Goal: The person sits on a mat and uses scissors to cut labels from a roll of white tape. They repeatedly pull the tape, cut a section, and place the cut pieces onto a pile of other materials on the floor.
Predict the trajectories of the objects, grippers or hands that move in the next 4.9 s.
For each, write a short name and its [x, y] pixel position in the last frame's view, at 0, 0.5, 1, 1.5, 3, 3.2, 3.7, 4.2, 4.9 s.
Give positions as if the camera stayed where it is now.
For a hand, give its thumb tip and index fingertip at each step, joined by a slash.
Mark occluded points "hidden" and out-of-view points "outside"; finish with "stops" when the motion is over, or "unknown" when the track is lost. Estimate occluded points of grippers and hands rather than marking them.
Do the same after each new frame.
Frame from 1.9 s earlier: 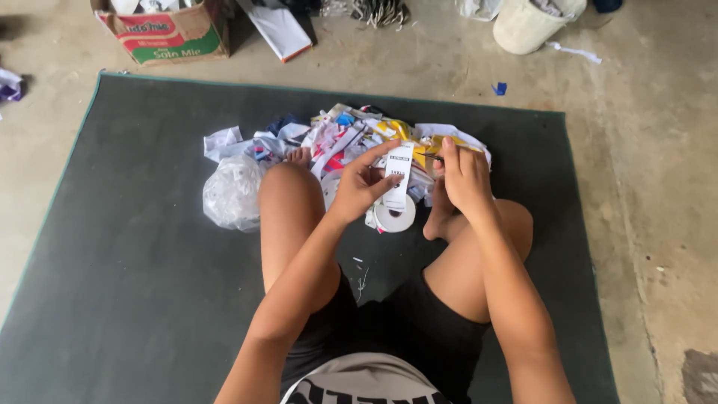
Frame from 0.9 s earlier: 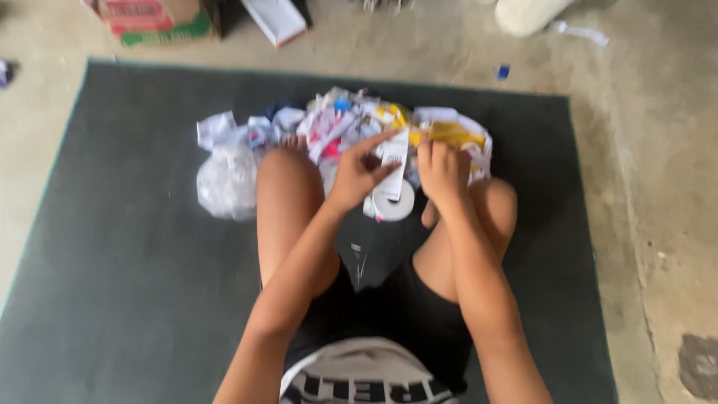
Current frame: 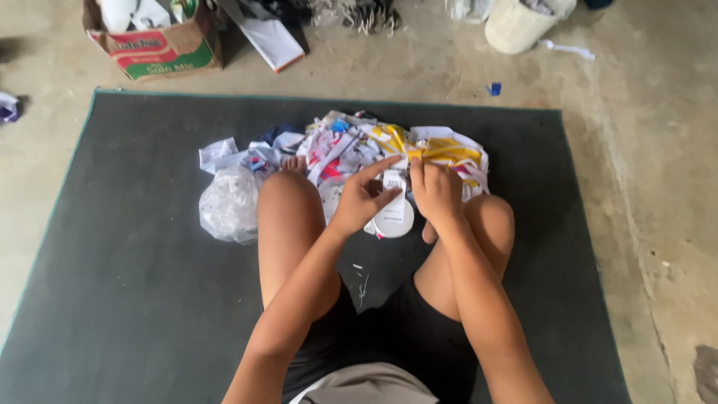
red and green thread snips: [408, 172] [408, 174] [408, 176] hidden hidden hidden [416, 176] [424, 175] [413, 180]
right hand: [414, 158]/[422, 183] [420, 158]/[426, 182] [418, 160]/[419, 187] [422, 158]/[427, 182] [415, 160]/[421, 186] [417, 157]/[423, 184] [422, 157]/[427, 182] [431, 154]/[430, 179] [420, 160]/[423, 187]

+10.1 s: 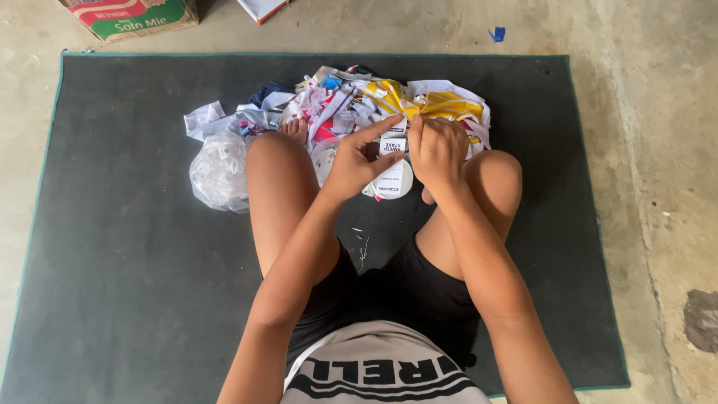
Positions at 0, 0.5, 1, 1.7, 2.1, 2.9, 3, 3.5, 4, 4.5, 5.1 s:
red and green thread snips: [406, 137] [405, 136] [404, 137] [450, 109] [491, 115] [479, 118] [478, 115] [467, 95] [422, 130] stops
white printed label tape: [392, 157] [392, 157] [391, 158] [401, 144] [436, 120] [417, 125] [420, 124] [423, 108] [376, 112] [377, 115] [392, 138]
left hand: [402, 155]/[400, 117] [403, 156]/[400, 117] [403, 156]/[399, 118] [409, 144]/[405, 108] [361, 130]/[357, 124] [337, 156]/[336, 152] [347, 149]/[340, 139] [407, 106]/[402, 91] [363, 96]/[360, 63] [379, 115]/[371, 81] [399, 141]/[398, 101]
right hand: [417, 116]/[420, 142] [417, 115]/[418, 142] [416, 116]/[415, 141] [418, 110]/[427, 123] [466, 101]/[472, 120] [442, 111]/[447, 120] [444, 107]/[449, 118] [440, 88]/[447, 97] [396, 132]/[400, 136] [399, 136]/[403, 138] [435, 112]/[426, 140]

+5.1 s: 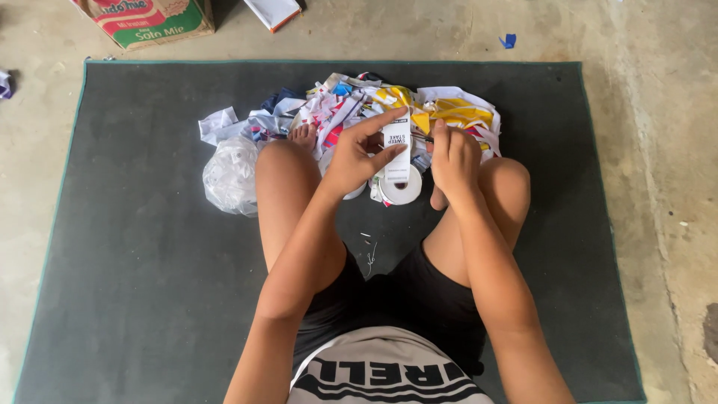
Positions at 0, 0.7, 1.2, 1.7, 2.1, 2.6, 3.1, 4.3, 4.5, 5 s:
white printed label tape: [396, 146] [402, 160] stops
left hand: [403, 148]/[402, 109] [410, 162]/[415, 127] stops

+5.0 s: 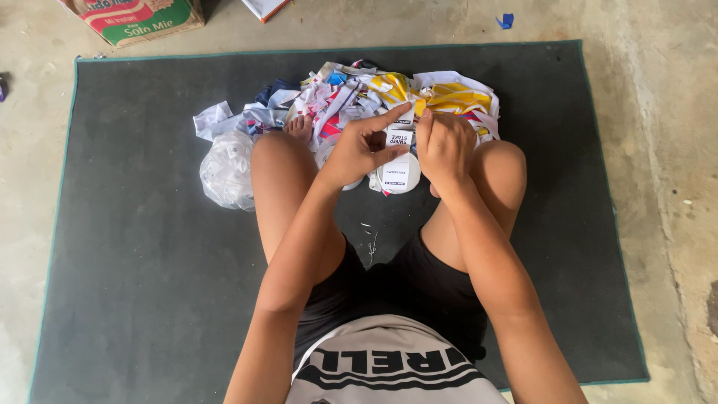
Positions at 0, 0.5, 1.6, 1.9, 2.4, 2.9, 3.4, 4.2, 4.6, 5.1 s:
red and green thread snips: [412, 128] [412, 129] [409, 129] [432, 123] [429, 137] [464, 129] [485, 129] [475, 142] [471, 138] [422, 132]
white printed label tape: [397, 148] [397, 150] [397, 150] [393, 141] [393, 145] [436, 119] [454, 120] [438, 125] [440, 118] [395, 124]
left hand: [405, 152]/[409, 108] [405, 152]/[409, 109] [406, 153]/[409, 106] [400, 144]/[397, 94] [396, 151]/[391, 99] [360, 157]/[363, 140] [323, 164]/[324, 160] [334, 158]/[321, 158] [353, 143]/[348, 138] [386, 106]/[386, 81]
right hand: [430, 107]/[427, 138] [429, 108]/[427, 139] [423, 109]/[424, 134] [449, 97]/[424, 141] [429, 110]/[402, 114] [478, 97]/[446, 101] [501, 97]/[467, 103] [497, 118]/[455, 123] [472, 121]/[452, 112] [395, 152]/[395, 135]

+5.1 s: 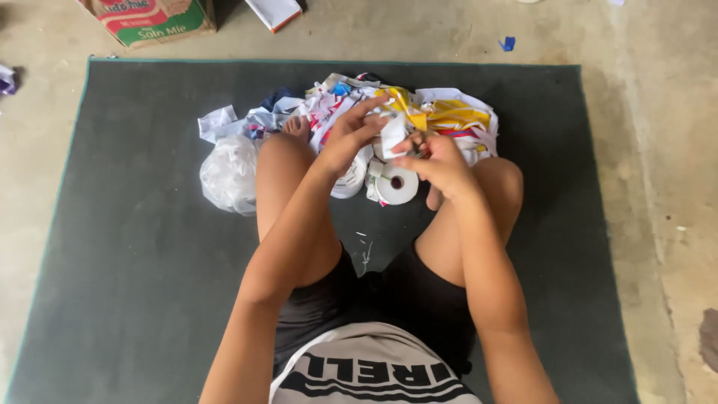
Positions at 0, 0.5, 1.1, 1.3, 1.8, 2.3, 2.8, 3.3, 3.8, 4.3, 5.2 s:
red and green thread snips: [420, 146] [428, 161] [447, 130] [449, 132] [454, 137] [455, 134] [450, 129] [445, 127] [451, 123] [453, 121] [435, 147]
white printed label tape: [394, 137] [386, 132] [389, 141] [392, 144] [405, 146] [390, 142] [399, 151] [405, 173] [408, 168] [402, 163] [399, 166]
left hand: [387, 119]/[387, 95] [385, 121]/[375, 86] [390, 143]/[388, 105] [394, 147]/[393, 108] [408, 145]/[411, 112] [392, 139]/[393, 110] [400, 149]/[404, 120] [405, 171]/[405, 132] [406, 169]/[408, 128] [399, 165]/[401, 126] [403, 169]/[405, 122]
right hand: [393, 164]/[394, 148] [398, 176]/[400, 164] [431, 148]/[440, 136] [436, 144]/[442, 136] [453, 137]/[442, 137] [450, 128]/[440, 127] [471, 110]/[427, 119] [467, 107]/[421, 116] [454, 117]/[435, 111] [448, 121]/[434, 114] [449, 125]/[441, 154]

